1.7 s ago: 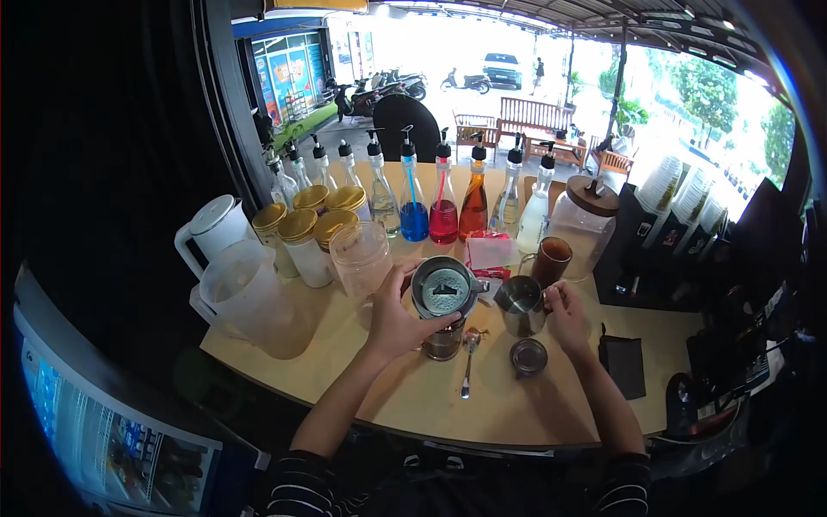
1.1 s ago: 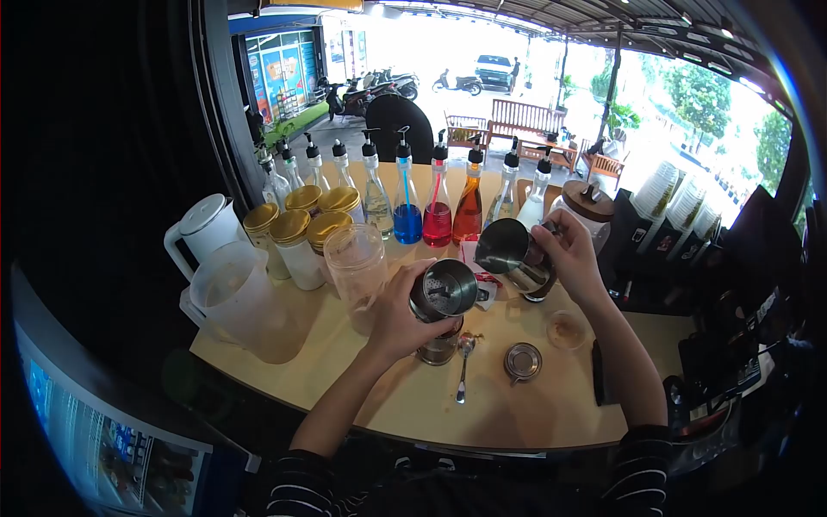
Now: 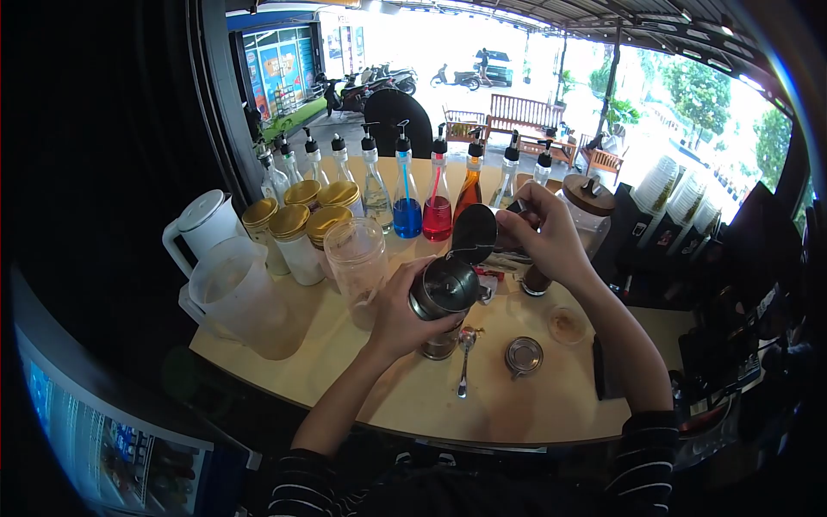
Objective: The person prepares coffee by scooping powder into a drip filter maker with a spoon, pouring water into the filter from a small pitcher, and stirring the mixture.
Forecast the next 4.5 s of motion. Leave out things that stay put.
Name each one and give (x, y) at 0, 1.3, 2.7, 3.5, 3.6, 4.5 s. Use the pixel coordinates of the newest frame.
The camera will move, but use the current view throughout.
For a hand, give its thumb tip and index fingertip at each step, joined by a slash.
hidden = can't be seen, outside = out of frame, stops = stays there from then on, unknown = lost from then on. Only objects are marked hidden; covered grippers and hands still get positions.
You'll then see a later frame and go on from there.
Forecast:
metal drip coffee filter: (445, 287) (434, 261) (444, 296) stops
small steel pitcher: (486, 237) (527, 299) (519, 308) stops
clear plastic powder jar: (357, 266) (357, 266) (357, 266) (357, 266) (361, 274) (357, 297)
left hand: (459, 316)/(435, 259) (447, 289)/(417, 232) (456, 317)/(424, 270) (375, 310)/(320, 285) (378, 307)/(329, 283) (356, 340)/(327, 290)
right hand: (498, 216)/(517, 216) (548, 282)/(557, 284) (542, 300)/(541, 303) (552, 310)/(559, 297) (550, 305)/(559, 292) (357, 307)/(355, 303)

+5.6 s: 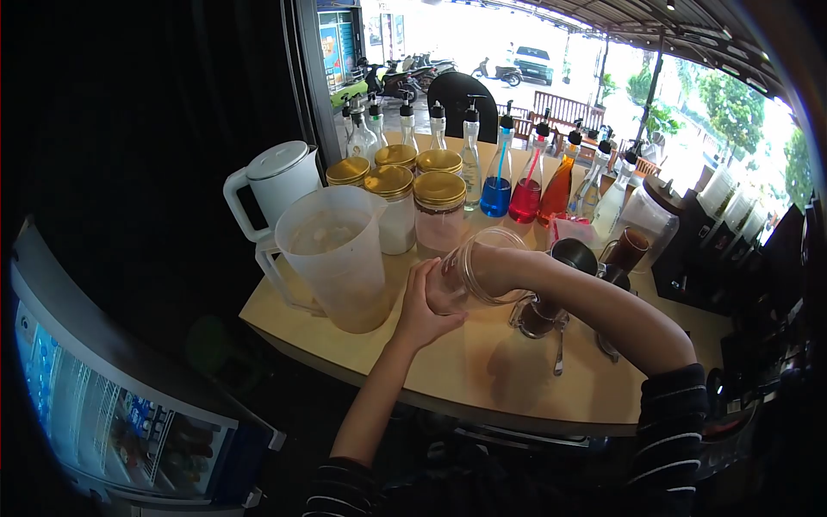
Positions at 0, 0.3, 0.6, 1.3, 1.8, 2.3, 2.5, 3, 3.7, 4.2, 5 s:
metal drip coffee filter: (572, 258) (572, 258) (572, 258) (572, 258) (572, 258) (572, 258) (572, 258) (578, 272) (585, 272) (594, 269) (623, 286)
clear plastic powder jar: (473, 273) (474, 271) (468, 269) (466, 273) (437, 267) (432, 269) (443, 269) stops
white plastic spoon: hidden hidden hidden (512, 249) (597, 238) (600, 242) (599, 240) (597, 244) (593, 247) (599, 266) hidden
left hand: (464, 315)/(437, 259) (466, 314)/(438, 259) (468, 314)/(438, 260) (480, 324)/(435, 283) (473, 315)/(425, 283) (474, 315)/(425, 287) (475, 320)/(416, 309) (593, 296)/(555, 246) (585, 301)/(547, 251) (583, 300)/(547, 254) (555, 306)/(520, 267)
right hand: (473, 294)/(458, 285) (475, 292)/(458, 281) (489, 277)/(478, 278) (558, 242)/(537, 243) (635, 244)/(619, 238) (635, 253)/(620, 243) (635, 251)/(620, 241) (631, 255)/(616, 247) (626, 261)/(613, 251) (631, 277)/(622, 264) (570, 212)/(564, 205)

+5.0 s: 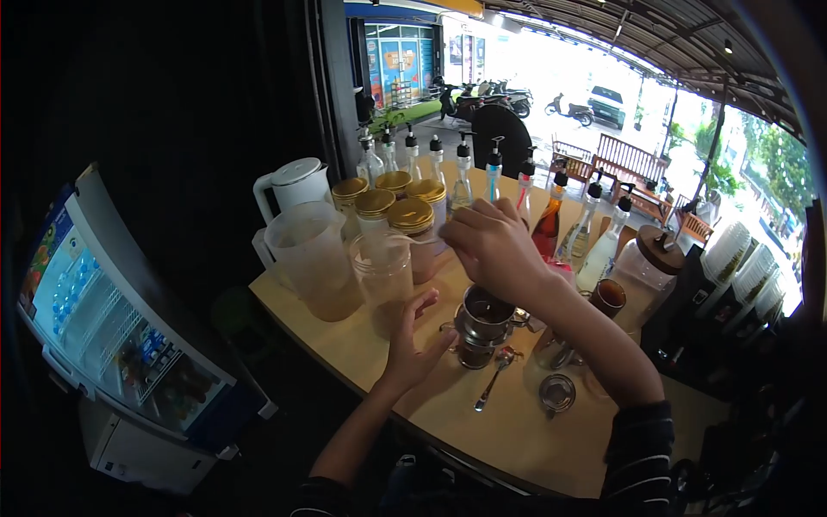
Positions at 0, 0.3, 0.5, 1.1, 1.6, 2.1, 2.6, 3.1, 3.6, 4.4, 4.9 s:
metal drip coffee filter: (486, 314) (486, 314) (486, 314) (486, 314) (486, 314) (453, 305) (466, 293) (473, 289) (474, 288) (477, 291) (479, 294)
small steel pitcher: (552, 349) (552, 349) (552, 349) (560, 343) (557, 337) (531, 288) (521, 261) (516, 262) (513, 257) (518, 253) (569, 311)
left hand: (457, 334)/(431, 291) (424, 342)/(401, 304) (455, 347)/(439, 308) (428, 348)/(429, 330) (451, 344)/(434, 294) (477, 347)/(460, 292) (485, 335)/(466, 283) stops
right hand: (458, 246)/(450, 238) (403, 243)/(391, 234) (446, 267)/(439, 251) (591, 346)/(595, 336) (590, 325)/(584, 336) (570, 262)/(570, 274) (539, 239)/(547, 240) (530, 242)/(539, 240) (522, 239)/(536, 237) (528, 235)/(544, 237) (591, 295)/(599, 302)

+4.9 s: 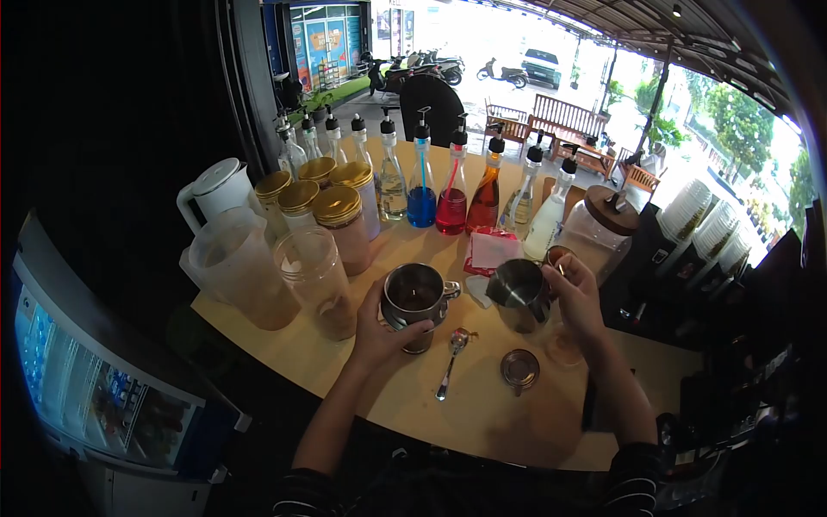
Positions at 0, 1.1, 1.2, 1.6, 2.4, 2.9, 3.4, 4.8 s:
small steel pitcher: (519, 295) (496, 323) stops
metal teaspoon: (451, 364) (450, 365) (449, 363) (483, 321) (424, 284) stops
right hand: (543, 270)/(552, 276) (462, 374)/(452, 368) (458, 374)/(448, 368) (499, 316)/(498, 317) (437, 276)/(432, 274) (434, 277)/(431, 274) (435, 270)/(432, 268) (434, 280)/(428, 272)

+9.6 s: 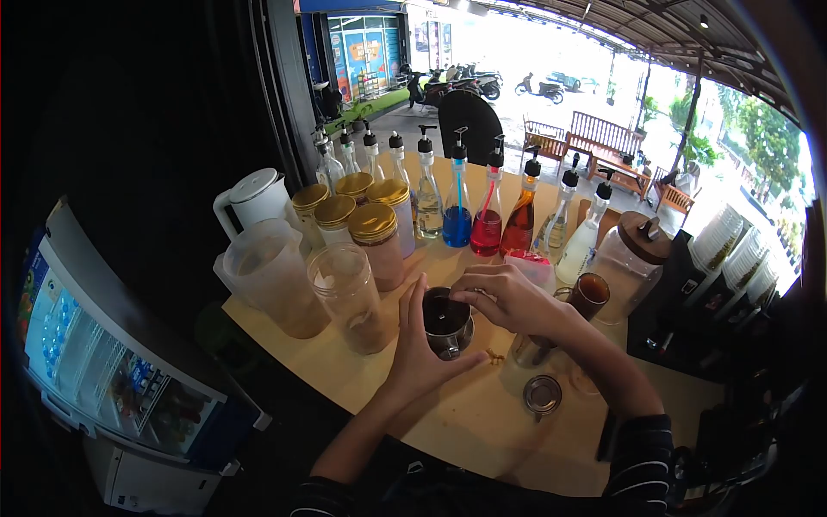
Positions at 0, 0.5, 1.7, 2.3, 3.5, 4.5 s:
left hand: (479, 353)/(419, 276) (435, 346)/(408, 273) (452, 352)/(425, 286) (453, 355)/(427, 287) (453, 353)/(429, 289) (455, 348)/(436, 289)
right hand: (461, 299)/(457, 295) (462, 302)/(457, 300) (453, 282)/(451, 277) (459, 298)/(457, 293) (453, 302)/(449, 302) (459, 297)/(458, 296)

